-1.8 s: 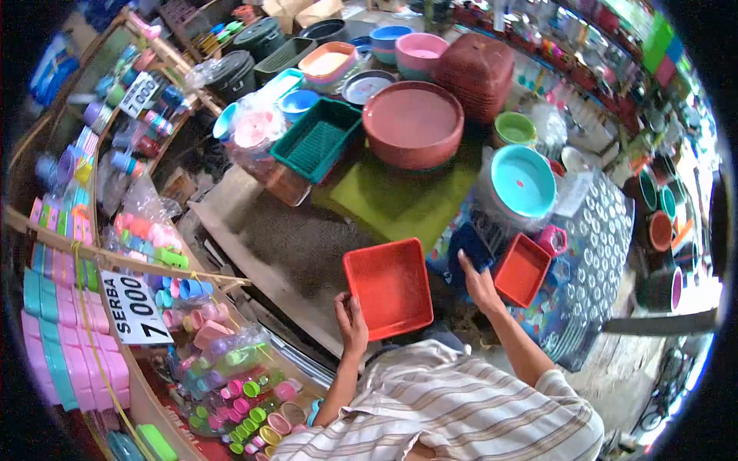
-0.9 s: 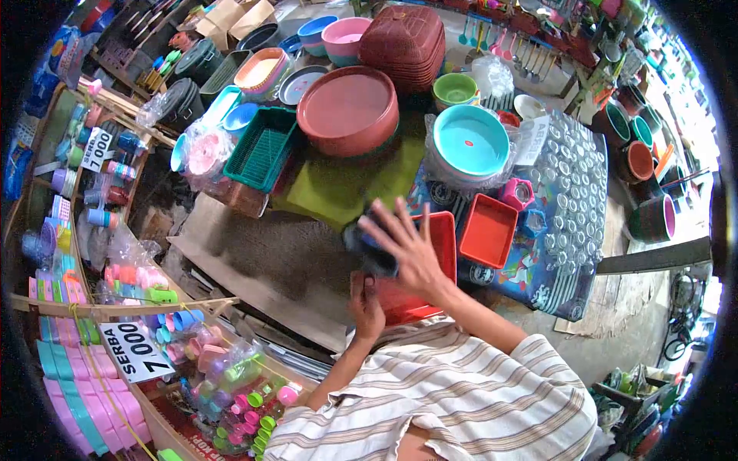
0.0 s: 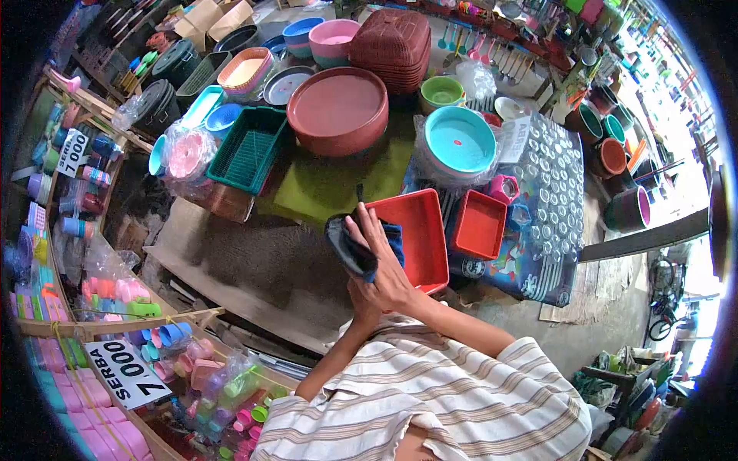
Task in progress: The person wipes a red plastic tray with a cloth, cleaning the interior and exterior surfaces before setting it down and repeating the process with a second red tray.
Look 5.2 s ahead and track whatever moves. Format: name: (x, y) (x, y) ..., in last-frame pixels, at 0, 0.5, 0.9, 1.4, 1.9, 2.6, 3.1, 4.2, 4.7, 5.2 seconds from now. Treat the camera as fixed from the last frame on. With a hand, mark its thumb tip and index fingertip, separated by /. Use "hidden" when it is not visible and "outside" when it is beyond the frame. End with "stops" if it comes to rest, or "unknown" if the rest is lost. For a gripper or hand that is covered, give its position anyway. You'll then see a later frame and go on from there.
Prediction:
red plastic tray: (408, 242) (381, 238) (368, 238) (382, 257) (363, 249) (390, 249) (374, 260) (379, 258) (339, 231) (342, 239)
blue and grey cloth: (361, 244) (374, 291) (402, 284) (445, 187) (399, 256) (354, 249) (370, 232) (372, 238) (366, 284) (379, 280)
left hand: (372, 268)/(370, 253) (349, 250)/(349, 234) (335, 243)/(337, 230) (347, 256)/(348, 240) (326, 253)/(328, 240) (353, 269)/(352, 255) (338, 262)/(339, 247) (338, 257)/(335, 242) (307, 253)/(302, 238) (304, 255)/(310, 242)
right hand: (349, 272)/(351, 217) (378, 326)/(353, 280) (420, 302)/(386, 279) (443, 206)/(437, 164) (414, 275)/(398, 246) (341, 280)/(338, 237) (379, 258)/(375, 216) (378, 259)/(360, 220) (374, 312)/(362, 274) (395, 300)/(379, 268)

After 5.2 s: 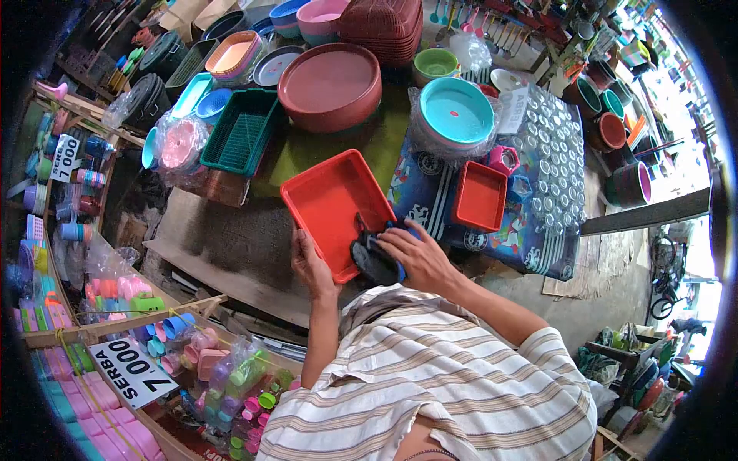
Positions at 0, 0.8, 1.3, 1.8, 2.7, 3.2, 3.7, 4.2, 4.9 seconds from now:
red plastic tray: (338, 213) (383, 230) (368, 252) (376, 262) (382, 253) (380, 206) (325, 218) (334, 209) (344, 209)
blue and grey cloth: (379, 255) (386, 210) (417, 222) (436, 207) (407, 213) (367, 248) (405, 243) (340, 260) (347, 278)
left hand: (299, 233)/(306, 218) (375, 248)/(369, 232) (351, 251)/(349, 237) (336, 274)/(351, 258) (343, 257)/(357, 243) (364, 258)/(355, 228) (279, 228)/(302, 205) (291, 227)/(317, 207) (298, 231)/(319, 214)
right hand: (397, 275)/(378, 242) (367, 230)/(376, 203) (397, 257)/(391, 238) (424, 224)/(418, 224) (412, 228)/(412, 181) (374, 294)/(352, 247) (406, 248)/(404, 229) (356, 288)/(325, 249) (361, 301)/(334, 263)

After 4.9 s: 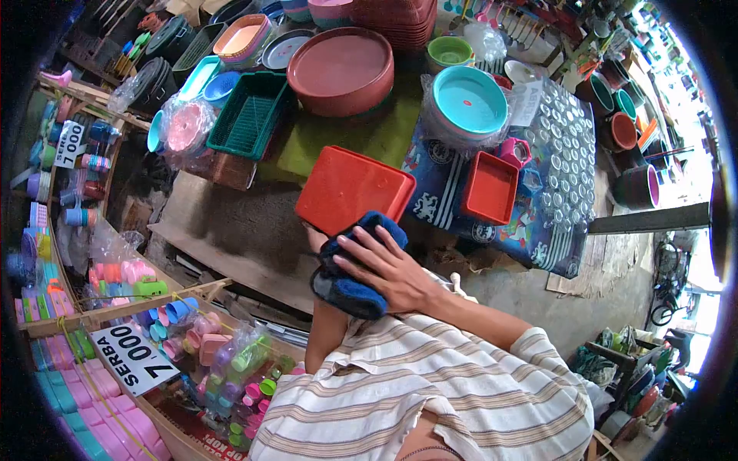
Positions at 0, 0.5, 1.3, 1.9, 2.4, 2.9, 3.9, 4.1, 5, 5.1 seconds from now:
red plastic tray: (354, 196) (368, 208) (388, 232) (383, 207) (359, 188) (353, 195) (349, 194) (369, 199) (435, 221) (433, 218)
blue and grey cloth: (355, 267) (438, 162) (394, 166) (358, 218) (364, 246) (463, 171) (450, 245) (466, 233) (411, 255) (411, 249)
left hand: (305, 217)/(328, 199) (319, 211)/(342, 199) (325, 212)/(352, 204) (371, 231)/(351, 203) (306, 210)/(333, 191) (291, 199)/(314, 183) (284, 207)/(310, 189) (304, 204)/(329, 190) (398, 233)/(413, 218) (403, 240)/(415, 219)
right hand: (369, 292)/(343, 252) (439, 159)/(431, 145) (400, 186)/(381, 146) (370, 248)/(335, 206) (381, 280)/(340, 245) (448, 185)/(448, 150) (443, 229)/(438, 226) (466, 213)/(460, 212) (395, 276)/(407, 227) (395, 276)/(409, 227)

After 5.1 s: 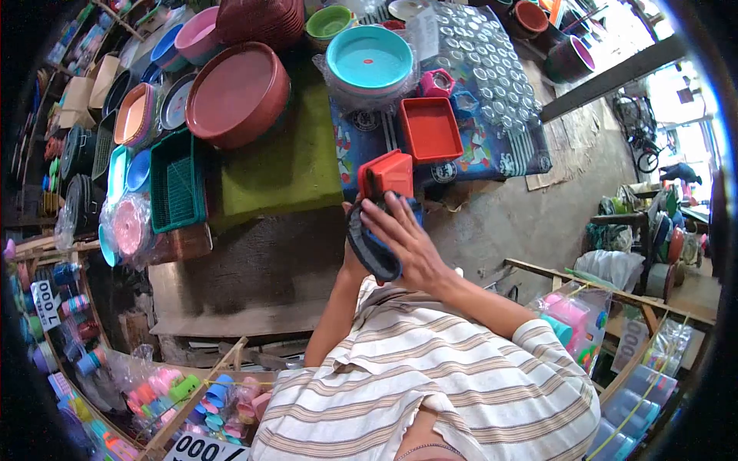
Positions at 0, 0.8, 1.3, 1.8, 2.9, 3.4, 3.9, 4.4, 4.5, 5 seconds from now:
red plastic tray: (387, 188) (429, 207) (472, 168) (449, 147) (429, 125) (429, 125) (429, 125) (429, 125) (429, 125) hidden
blue and grey cloth: (378, 236) (504, 185) (526, 161) (504, 157) (483, 153) (489, 176) (433, 159) (338, 204) (319, 219) (234, 282)
left hand: (368, 227)/(369, 201) (405, 179)/(418, 171) (485, 162)/(465, 139) (463, 148)/(449, 117) (425, 149)/(421, 152) (427, 171)/(421, 176) (380, 200)/(380, 197) (326, 246)/(328, 244) (309, 255)/(311, 252) (234, 311)/(238, 306)
right hand: (378, 269)/(364, 217) (494, 150)/(483, 166) (518, 147)/(510, 157) (495, 150)/(492, 154) (473, 144)/(479, 143) (484, 173)/(481, 170) (435, 156)/(426, 159) (341, 214)/(338, 211) (320, 229)/(318, 225) (231, 289)/(236, 282)

